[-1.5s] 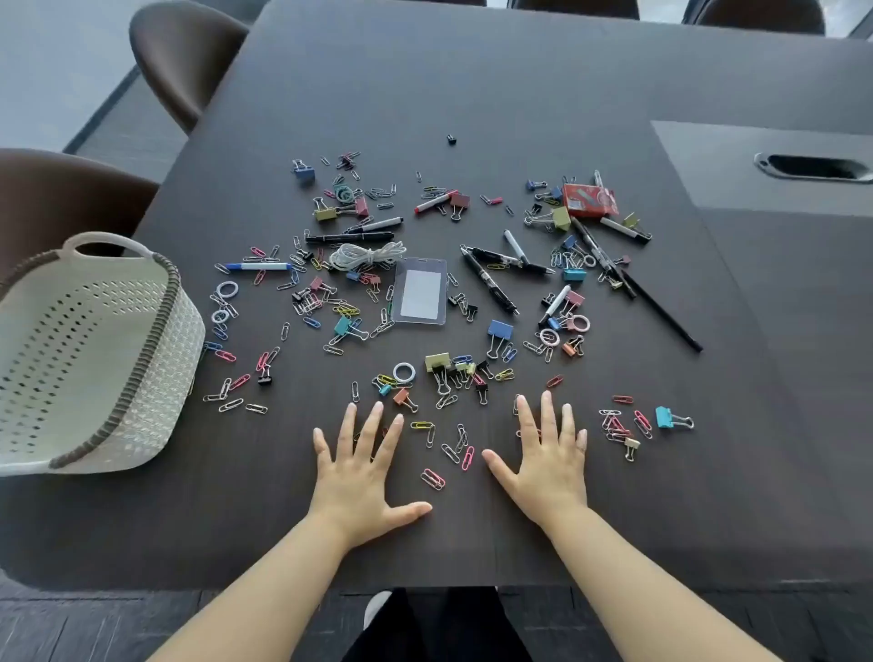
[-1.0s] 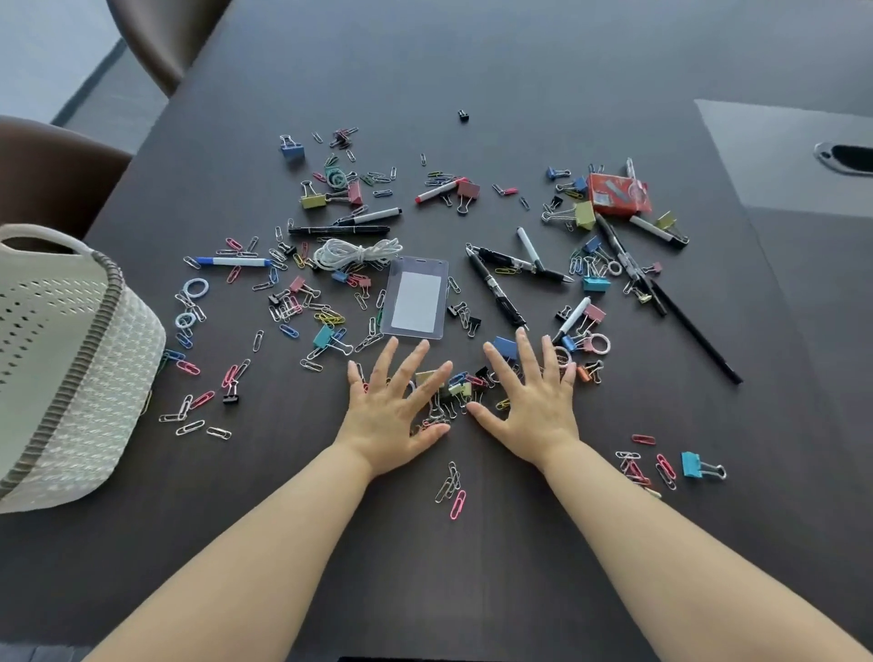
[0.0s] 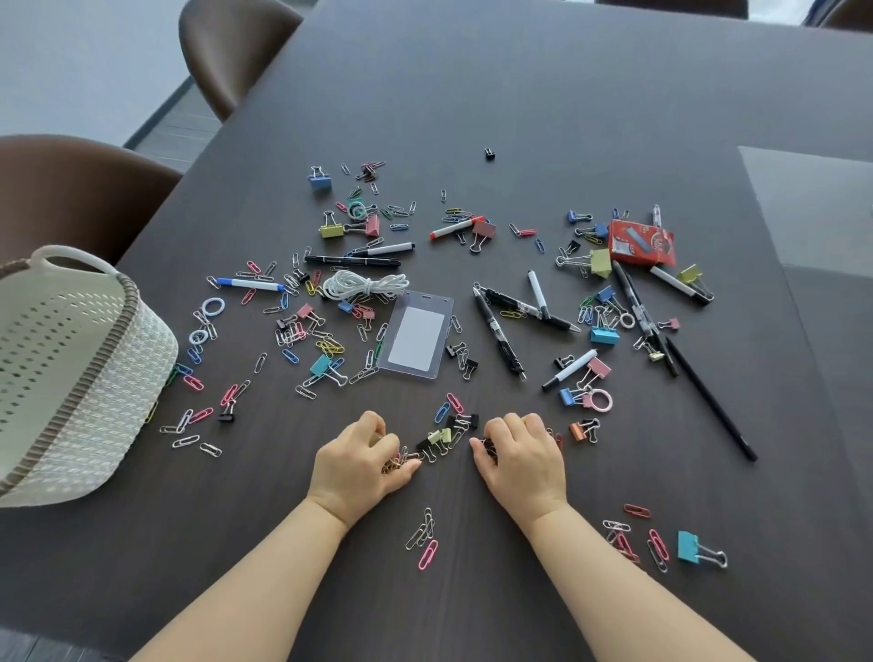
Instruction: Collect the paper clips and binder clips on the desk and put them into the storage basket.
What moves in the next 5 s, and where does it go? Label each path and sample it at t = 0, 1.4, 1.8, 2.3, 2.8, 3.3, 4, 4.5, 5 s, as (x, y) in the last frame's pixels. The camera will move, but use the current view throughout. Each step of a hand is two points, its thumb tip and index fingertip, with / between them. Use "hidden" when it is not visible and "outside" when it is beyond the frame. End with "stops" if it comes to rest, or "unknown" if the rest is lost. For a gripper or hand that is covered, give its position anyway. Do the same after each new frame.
handful of clips with yellow binder clip: (389, 457) (30, 352) (65, 424) stops
handful of clips with blue binder clip: (499, 445) (200, 314) (81, 306) (92, 405) stops
handful of assorted clips: (205, 418) (205, 418) (205, 418) (205, 418) (205, 418) (207, 438) (341, 462) (363, 426) (362, 440)
handful of small binder clips and paper clips: (447, 429) (447, 429) (447, 429) (447, 429) (447, 429) (447, 429) (447, 429) (444, 434) (444, 451)
handful of clips with teal binder clip: hidden hidden hidden hidden hidden hidden (314, 370) (335, 372) (314, 405)
left hand: (417, 455)/(384, 458) outside outside/(15, 339) outside outside/(11, 356) (253, 432)/(221, 385) (386, 493)/(385, 407) (388, 438)/(385, 394) (387, 436)/(363, 437)
right hand: (478, 434)/(497, 439) (120, 306)/(163, 334) outside/(17, 310) (49, 330)/(12, 325) (153, 335)/(184, 315) (368, 438)/(379, 408) (394, 541)/(441, 455) (417, 439)/(439, 415) (423, 432)/(446, 460)

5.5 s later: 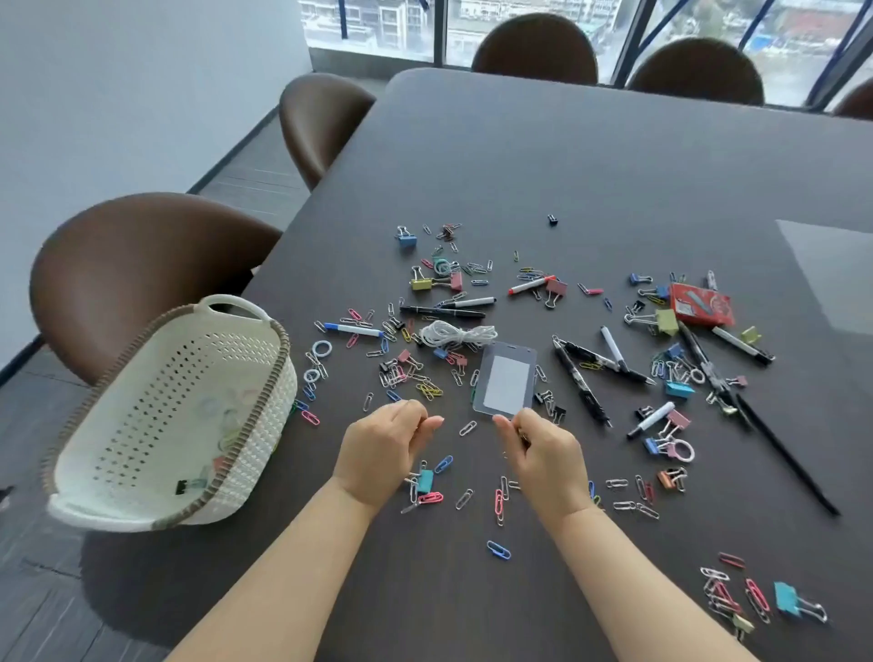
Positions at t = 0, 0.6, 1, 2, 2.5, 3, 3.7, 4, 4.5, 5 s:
handful of assorted clips: (402, 434) (181, 453) (181, 453) (181, 453) hidden hidden hidden hidden hidden hidden
handful of small binder clips and paper clips: (525, 437) (203, 334) (147, 420) hidden hidden hidden hidden hidden hidden hidden
handful of clips with teal binder clip: (426, 483) hidden hidden (433, 467) (598, 527) (587, 509) (569, 459) (564, 464) (559, 465) (470, 405)
handful of red paper clips and binder clips: (753, 598) (753, 598) (753, 598) (753, 598) (767, 598) (698, 557) (673, 459) (674, 465) (679, 475) (633, 397)
left hand: (437, 409)/(416, 428) (157, 387)/(168, 378) (108, 390)/(120, 414) (460, 499)/(444, 453) (660, 559)/(630, 482) (641, 563)/(624, 494) (614, 469)/(600, 452) (610, 465)/(586, 463) (610, 460)/(578, 465) (512, 393)/(483, 405)
right hand: (498, 418)/(520, 449) (182, 324)/(210, 349) (202, 354)/(189, 350) (581, 516)/(583, 486) (741, 586)/(795, 569) (657, 558)/(692, 506) (647, 461)/(655, 444) (648, 459)/(668, 463) (650, 476)/(679, 465) (611, 390)/(619, 398)

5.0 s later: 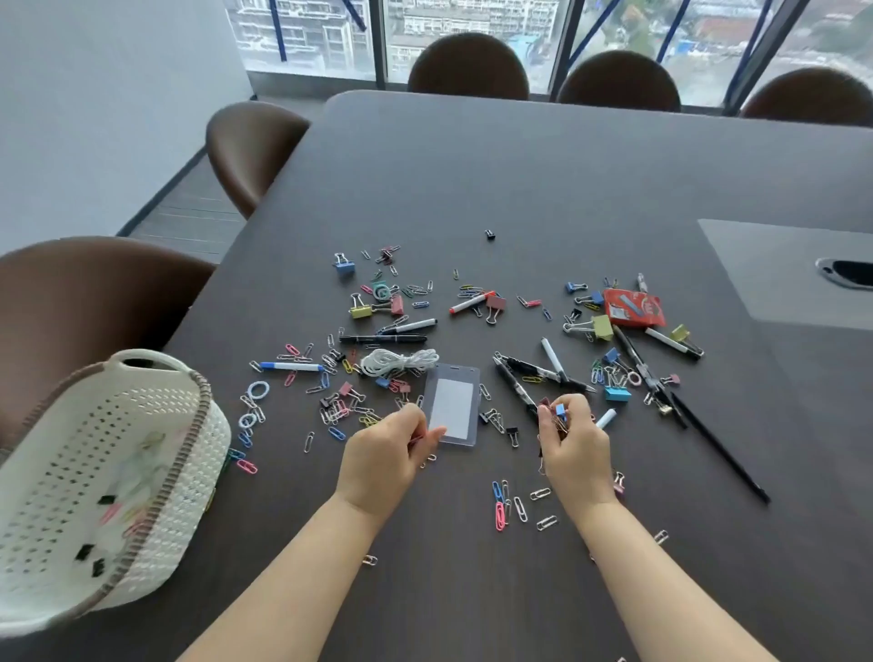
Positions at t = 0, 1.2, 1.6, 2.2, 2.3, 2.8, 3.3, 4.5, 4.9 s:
handful of clips with teal binder clip: (409, 437) (106, 519) stops
handful of red paper clips and binder clips: (561, 415) (50, 502) hidden hidden hidden hidden hidden hidden hidden
handful of paper clips and black clips: hidden hidden hidden (498, 503) (498, 503) (511, 504) (498, 440) (500, 421) (505, 432)
handful of clips with turquoise binder clip: (617, 393) (617, 393) (617, 393) (617, 393) (617, 393) (617, 393) (617, 393) (612, 424) (616, 432)
left hand: (441, 426)/(414, 441) outside (86, 459)/(95, 471) (420, 549)/(401, 509) (458, 546)/(437, 500) (542, 547)/(533, 484) (546, 457)/(517, 402) (540, 426)/(511, 428) (541, 428)/(513, 440)
right hand: (542, 408)/(551, 416) (64, 450)/(80, 417) (230, 402)/(229, 392) (563, 570)/(585, 546) (584, 601)/(616, 564) (569, 555)/(624, 518) (582, 453)/(610, 412) (588, 423)/(617, 414) (602, 419)/(619, 426)

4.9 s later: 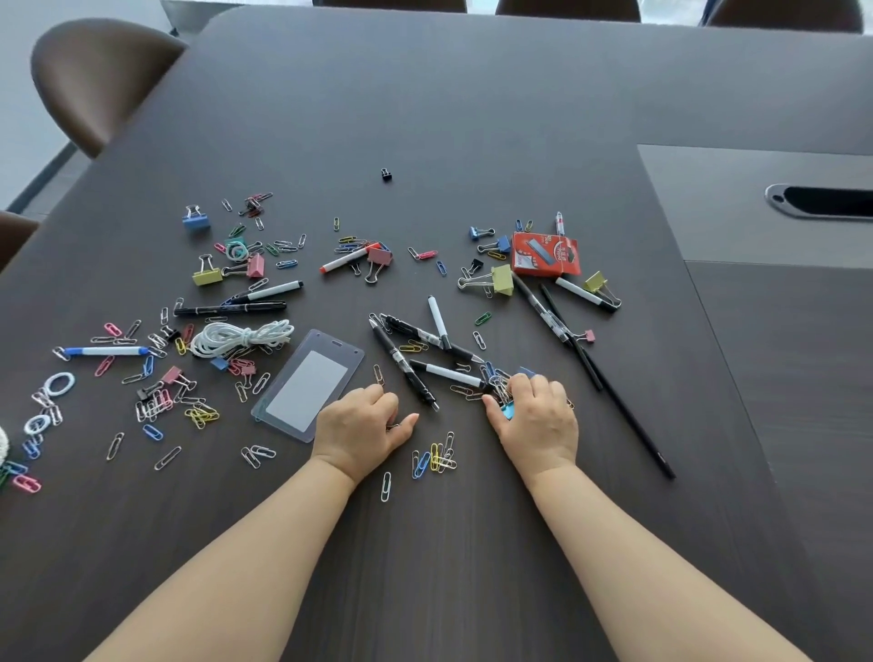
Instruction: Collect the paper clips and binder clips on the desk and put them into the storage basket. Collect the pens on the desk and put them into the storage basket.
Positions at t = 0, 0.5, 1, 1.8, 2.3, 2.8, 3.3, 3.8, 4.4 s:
blue-capped white marker: (106, 351) (106, 351) (106, 351) (106, 351) (106, 351) (106, 351) (106, 351) (132, 356) (241, 315)
black pen: (231, 308) (231, 308) (231, 308) (231, 308) (231, 308) (231, 308) (231, 308) (231, 308) (256, 308)
handful of paper clips and black clips: (378, 416) (380, 429) (187, 437) outside outside hidden hidden hidden hidden
handful of clips with turquoise binder clip: (510, 408) (512, 427) (397, 404) outside outside hidden hidden hidden hidden
left hand: (413, 411)/(381, 426) (408, 418)/(382, 435) (204, 410)/(180, 451) outside outside outside (72, 424)/(76, 372) (95, 359)/(120, 344) (222, 306)/(232, 299)
right hand: (491, 395)/(517, 400) (496, 416)/(514, 419) (361, 390)/(367, 402) outside outside outside (295, 409)/(290, 376) (345, 375)/(347, 347) (402, 372)/(399, 346)

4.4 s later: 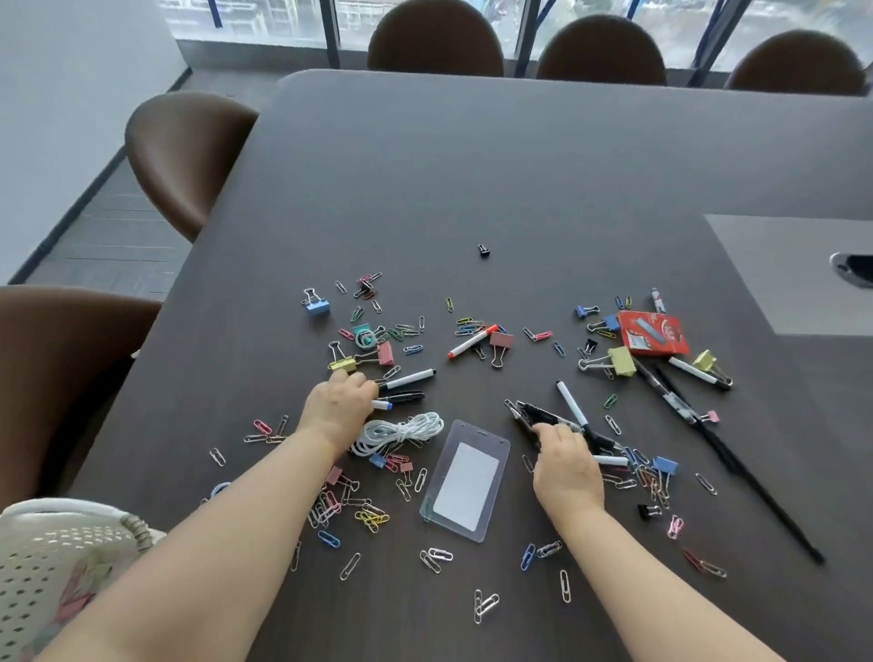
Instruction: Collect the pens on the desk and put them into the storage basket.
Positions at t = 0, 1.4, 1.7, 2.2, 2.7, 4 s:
blue-capped white marker: (378, 404) (426, 363) (470, 336) (482, 335) (517, 358) (668, 400)
black pen: (396, 399) (442, 367) (480, 344) (494, 333) (528, 360) (676, 410)
black-capped white marker: (408, 379) (434, 348) (470, 333) hidden hidden hidden
red-capped white marker: (471, 341) (471, 341) (483, 335) (481, 332) (510, 347) hidden
bunch of black pens and white markers: (557, 426) (558, 410) (576, 391) (598, 396) (646, 410) (757, 435)
long black pencil: (767, 498) (767, 498) (767, 498) (767, 498) (767, 498) (764, 442)
left hand: (365, 398)/(370, 388) (399, 361)/(422, 335) (439, 348)/(447, 339) (475, 344)/(460, 338) (486, 372)/(490, 366) (621, 397)/(642, 387)
right hand: (549, 462)/(538, 433) (554, 414)/(563, 413) (576, 398)/(581, 381) (601, 399)/(615, 408) (659, 429)/(657, 415) (760, 445)/(768, 449)

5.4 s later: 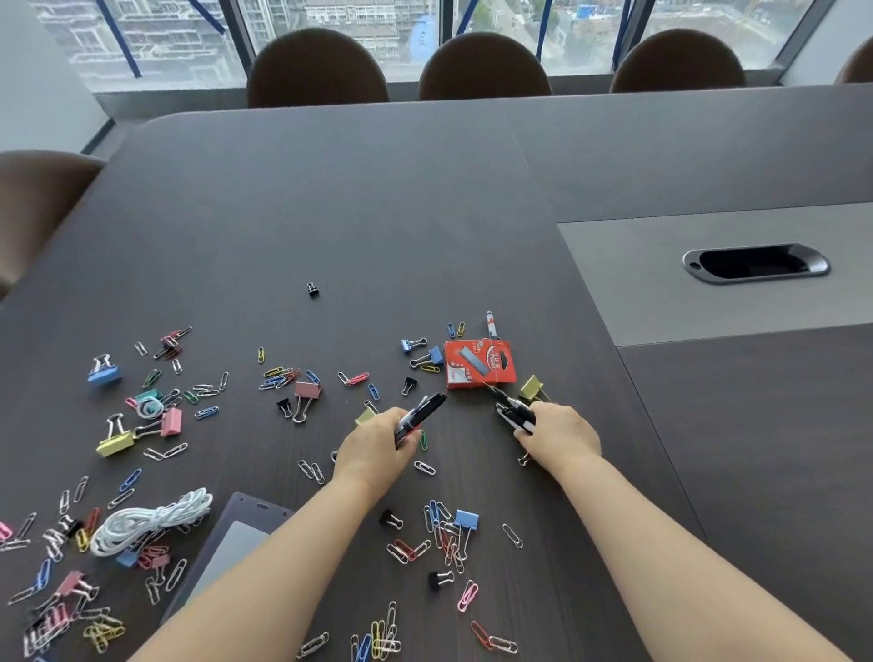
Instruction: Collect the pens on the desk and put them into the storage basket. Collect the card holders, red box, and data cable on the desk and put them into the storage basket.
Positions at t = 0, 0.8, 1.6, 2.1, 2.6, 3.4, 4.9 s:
clear card holder: (232, 546) (232, 546) (232, 546) (232, 546) (232, 546) (262, 531) (364, 450)
small red box: (479, 362) (479, 362) (479, 362) (479, 362) (479, 362) (479, 362) (413, 452)
blue-capped white marker: (408, 423) outside outside outside outside hidden hidden
black pen: (421, 414) outside outside hidden hidden hidden hidden
bunch of black pens and white markers: (516, 415) (227, 542) outside outside outside hidden hidden
long black pencil: (507, 401) (194, 540) outside hidden hidden hidden hidden
black and clear pen: (423, 411) outside hidden hidden hidden hidden hidden
black-capped white marker: (524, 410) (218, 577) hidden hidden hidden hidden hidden
left hand: (415, 423)/(412, 418) outside outside outside outside (279, 571)/(240, 534) (370, 425)/(360, 434)
right hand: (520, 424)/(531, 422) (209, 604)/(214, 601) outside outside (130, 661)/(157, 651) (408, 563)/(414, 519) (414, 503)/(424, 415)

